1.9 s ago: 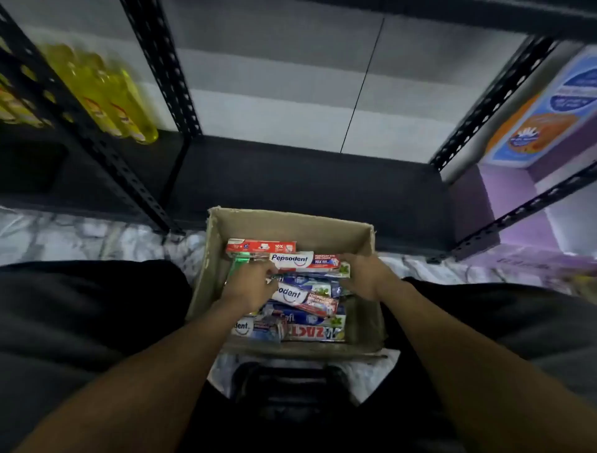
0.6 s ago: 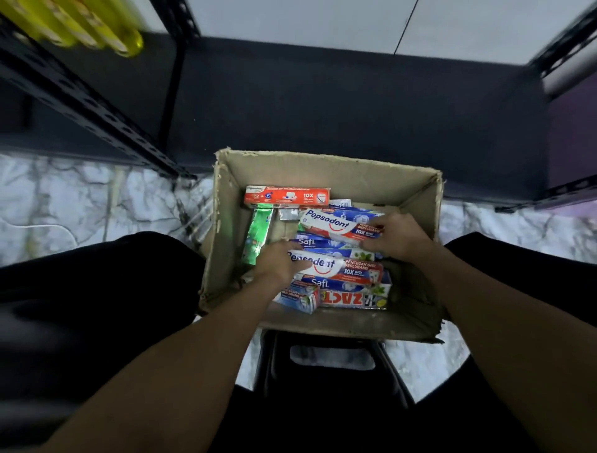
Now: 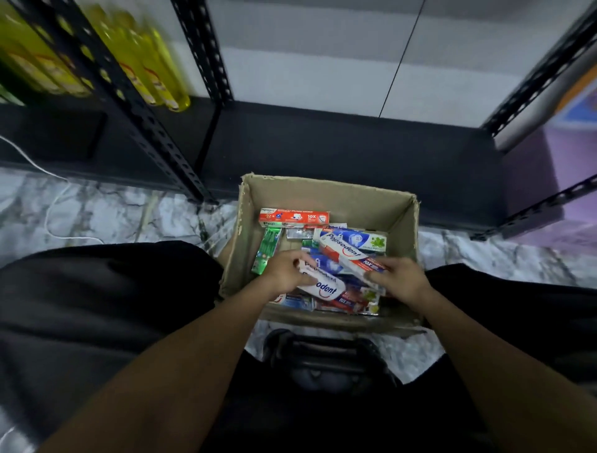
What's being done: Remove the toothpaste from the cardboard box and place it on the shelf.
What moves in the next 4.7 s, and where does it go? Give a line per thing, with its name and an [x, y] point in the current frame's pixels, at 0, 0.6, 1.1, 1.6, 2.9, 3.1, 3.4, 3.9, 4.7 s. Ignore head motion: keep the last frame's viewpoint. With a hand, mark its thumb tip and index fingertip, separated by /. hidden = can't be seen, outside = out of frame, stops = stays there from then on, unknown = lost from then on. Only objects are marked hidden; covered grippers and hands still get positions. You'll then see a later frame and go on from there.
white and red Pepsodent toothpaste box: [328, 288] [320, 216] hidden hidden outside outside outside outside outside
white and red Pepsodent toothpaste box: [353, 255] [395, 208] hidden hidden outside outside outside outside hidden
left hand: [315, 283]/[314, 268] [306, 206]/[306, 184] unknown
right hand: [366, 274]/[374, 261] [423, 211]/[419, 190] unknown

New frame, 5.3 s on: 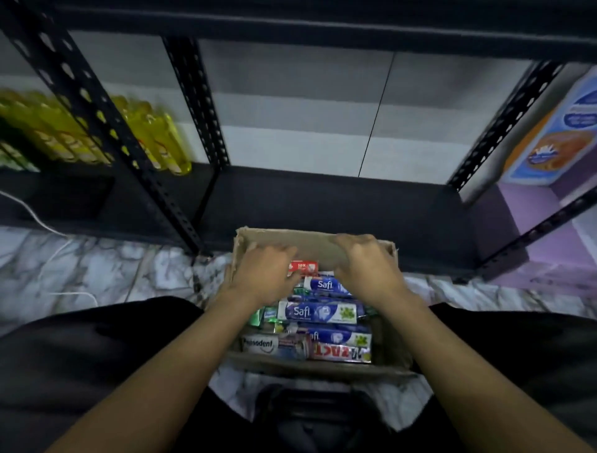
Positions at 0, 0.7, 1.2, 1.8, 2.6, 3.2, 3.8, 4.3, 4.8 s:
blue Safi toothpaste box: [317, 311] [317, 311] [320, 309] [324, 303] [323, 248] outside outside outside outside
blue Safi toothpaste box: [334, 336] [334, 336] [330, 335] [331, 328] [354, 276] [408, 56] outside outside outside
left hand: [301, 269]/[296, 253] [295, 321]/[290, 302] [300, 306]/[291, 295] [302, 304]/[296, 295] [313, 246]/[314, 240] outside outside outside outside
right hand: [339, 265]/[332, 236] [358, 343]/[360, 320] [347, 346]/[364, 321] [344, 341]/[359, 325] [367, 276]/[382, 270] [467, 56]/[497, 37] outside outside outside

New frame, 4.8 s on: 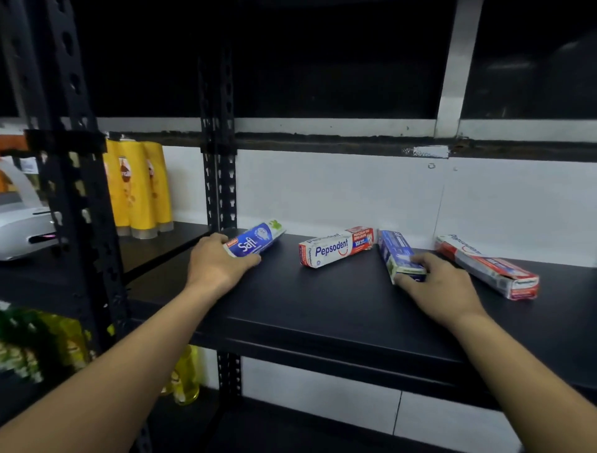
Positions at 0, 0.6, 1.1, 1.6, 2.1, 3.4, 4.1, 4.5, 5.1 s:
blue Safi toothpaste box: [254, 240] [250, 242] [252, 242] [252, 241] [243, 247] stops
left hand: [259, 257]/[228, 242] [253, 250]/[222, 234] [248, 261]/[240, 231] [256, 266]/[246, 242] [330, 376]/[325, 318] outside outside outside outside
right hand: [396, 275]/[409, 261] [392, 279]/[394, 251] [406, 277]/[400, 268] [402, 281]/[401, 272] [391, 375]/[391, 324] outside outside outside outside

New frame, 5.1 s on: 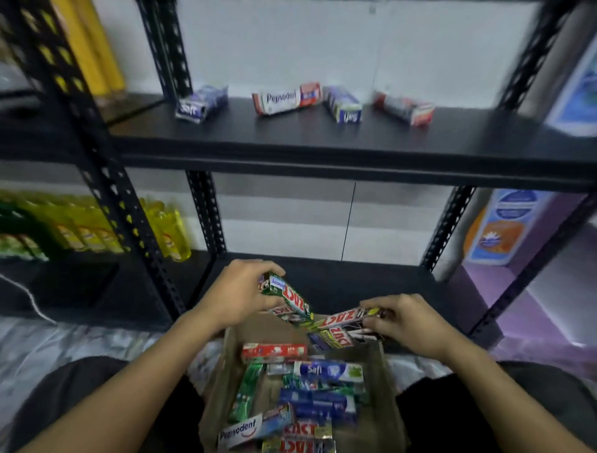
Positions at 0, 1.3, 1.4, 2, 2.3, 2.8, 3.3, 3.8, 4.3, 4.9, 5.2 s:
green Zact toothpaste box: [286, 299] [396, 105] [395, 105] [390, 103] [381, 104] [386, 104] [383, 106] stops
silver Zact Smokers toothpaste box: [347, 325] [486, 118] [473, 118] [440, 103] [442, 103] [445, 106] stops
left hand: [284, 305]/[284, 276] [399, 119]/[381, 105] [402, 116]/[383, 101] [390, 107]/[379, 97] [380, 107]/[372, 97] [394, 108]/[389, 99] [389, 106]/[380, 95] [383, 110]/[372, 100] [337, 185]/[328, 174] [281, 326]/[272, 322] [277, 379]/[273, 374]
right hand: [365, 321]/[361, 305] [503, 120]/[518, 114] [487, 128]/[503, 108] [451, 114]/[459, 101] [452, 111]/[459, 94] [445, 115]/[454, 99] [446, 113]/[456, 94] [469, 113]/[474, 88] [373, 191]/[367, 170] [315, 338]/[318, 338] [327, 389]/[320, 377]

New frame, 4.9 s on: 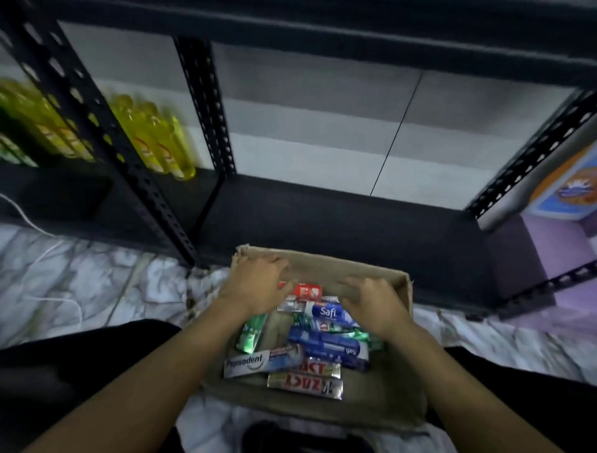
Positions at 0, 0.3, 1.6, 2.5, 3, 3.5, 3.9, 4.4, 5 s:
white and blue Pepsodent toothpaste box: [264, 361] [264, 361] [274, 341] [249, 240] hidden hidden outside outside outside
silver Zact Smokers toothpaste box: [305, 384] [305, 384] [288, 376] [357, 214] hidden outside outside outside outside
left hand: [298, 279]/[286, 270] [288, 329]/[283, 320] [278, 361]/[283, 331] [251, 250]/[264, 202] unknown
right hand: [339, 297]/[341, 294] [343, 343]/[336, 328] [304, 389]/[311, 383] [373, 223]/[382, 185] unknown

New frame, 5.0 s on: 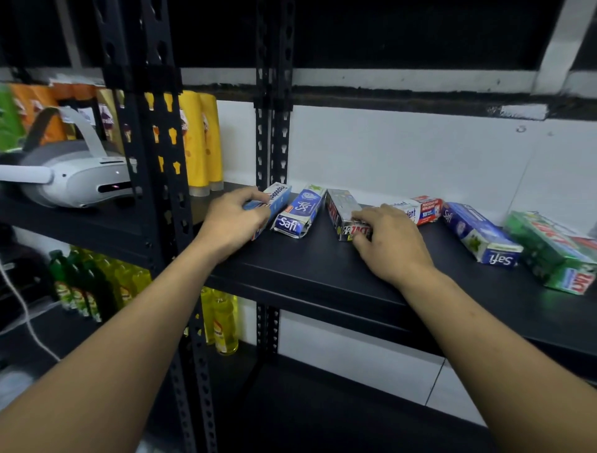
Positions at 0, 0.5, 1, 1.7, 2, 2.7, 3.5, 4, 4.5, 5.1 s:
left hand: [265, 207]/[271, 197] [311, 242]/[304, 216] [402, 450]/[385, 383] outside outside outside outside outside outside unknown
right hand: [358, 230]/[355, 213] [376, 254]/[374, 240] [441, 450]/[440, 394] outside outside outside outside outside outside unknown

